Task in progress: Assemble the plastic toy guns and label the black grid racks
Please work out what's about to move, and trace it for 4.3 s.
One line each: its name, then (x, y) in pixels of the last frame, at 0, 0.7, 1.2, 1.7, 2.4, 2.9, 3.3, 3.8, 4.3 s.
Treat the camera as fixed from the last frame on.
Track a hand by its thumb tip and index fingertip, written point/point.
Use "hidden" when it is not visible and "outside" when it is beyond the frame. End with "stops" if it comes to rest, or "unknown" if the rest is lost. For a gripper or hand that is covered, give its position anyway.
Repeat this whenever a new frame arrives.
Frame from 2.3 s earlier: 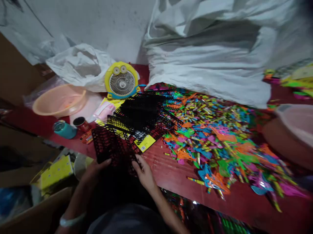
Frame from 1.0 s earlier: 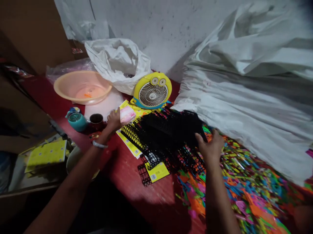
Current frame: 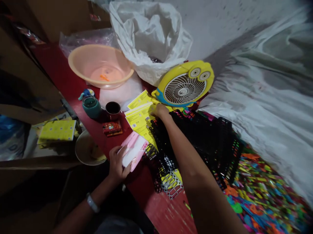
stack of yellow label sheets: (141, 118) (146, 111) (157, 105) (151, 107) (155, 107) (152, 112) (161, 119) (161, 121) (163, 117)
left hand: (129, 159)/(127, 145) (128, 124)/(128, 119) (140, 109)/(134, 113) (143, 111)/(135, 115) (143, 115)/(144, 113) (143, 120)/(147, 117) (130, 115)/(136, 110) (136, 119)/(135, 111) (143, 110)/(142, 109)
right hand: (151, 114)/(156, 106) (164, 102)/(168, 103) (173, 97)/(178, 100) (166, 100)/(163, 92) (167, 110)/(162, 111) (165, 112)/(158, 109) (180, 123)/(170, 124) (181, 125)/(171, 126) (182, 122)/(171, 123)

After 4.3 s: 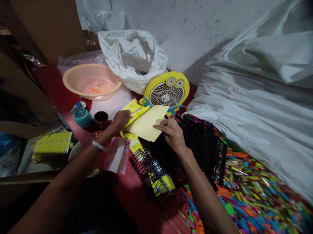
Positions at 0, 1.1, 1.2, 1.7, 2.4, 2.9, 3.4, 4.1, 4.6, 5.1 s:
stack of yellow label sheets: (147, 122) (146, 101) (151, 129) (149, 213) outside outside (273, 212) (281, 213) stops
single yellow label sheet: hidden hidden hidden hidden hidden hidden hidden hidden (258, 211) outside
left hand: (130, 117)/(130, 117) (112, 104)/(128, 66) (115, 156)/(133, 127) (132, 228)/(138, 197) outside/(158, 231) outside/(190, 220) (182, 176)/(180, 166) (196, 157)/(188, 134) outside (163, 203)/(173, 214)
right hand: (162, 125)/(152, 127) (219, 62)/(211, 68) (242, 78)/(232, 74) outside/(185, 230) outside outside outside (244, 218)/(248, 208) outside outside

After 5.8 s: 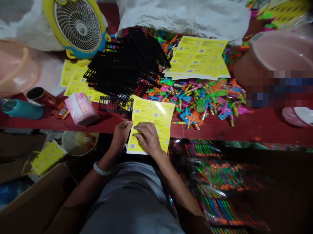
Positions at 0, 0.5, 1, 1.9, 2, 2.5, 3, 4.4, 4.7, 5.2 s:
single yellow label sheet: (151, 125) (154, 124) (152, 122) (106, 103) (105, 106) (101, 103) stops
yellow sticker label: hidden hidden hidden (167, 145) (163, 129) (148, 129) (146, 128) stops
left hand: (135, 122)/(134, 128) (136, 123)/(136, 128) (136, 123)/(137, 128) (79, 98)/(82, 100) (71, 96)/(75, 98) (78, 101)/(67, 92) (136, 132)/(140, 121) (140, 138)/(140, 128) stops
right hand: (135, 133)/(133, 128) (141, 134)/(134, 133) (141, 134)/(135, 134) (175, 130)/(175, 131) (167, 123)/(171, 124) (148, 128)/(158, 125) (147, 128)/(156, 124) (146, 128)/(156, 123) (146, 128)/(156, 123) (148, 129)/(159, 118)

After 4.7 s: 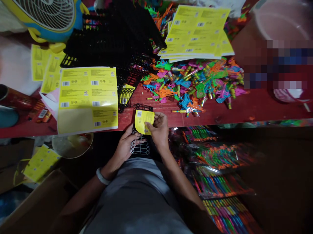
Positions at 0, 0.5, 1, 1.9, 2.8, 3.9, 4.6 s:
single yellow label sheet: (88, 100) (88, 100) (88, 100) (80, 103) (119, 102) (135, 112) (133, 123)
single black grid rack: (141, 132) (142, 132) (137, 130) outside (184, 32) stops
yellow sticker label: (144, 122) (143, 122) (141, 119) outside (189, 31) stops
left hand: (139, 133)/(137, 121) (140, 136)/(138, 123) (126, 123)/(135, 122) (99, 115)/(95, 105) (102, 118)/(96, 112) (125, 130)/(130, 134) (117, 136)/(120, 140)
right hand: (144, 121)/(155, 115) (146, 123)/(158, 109) (131, 155)/(122, 140) (163, 47)/(164, 50) (141, 104)/(143, 103) (128, 127)/(125, 127) (169, 95)/(172, 100)

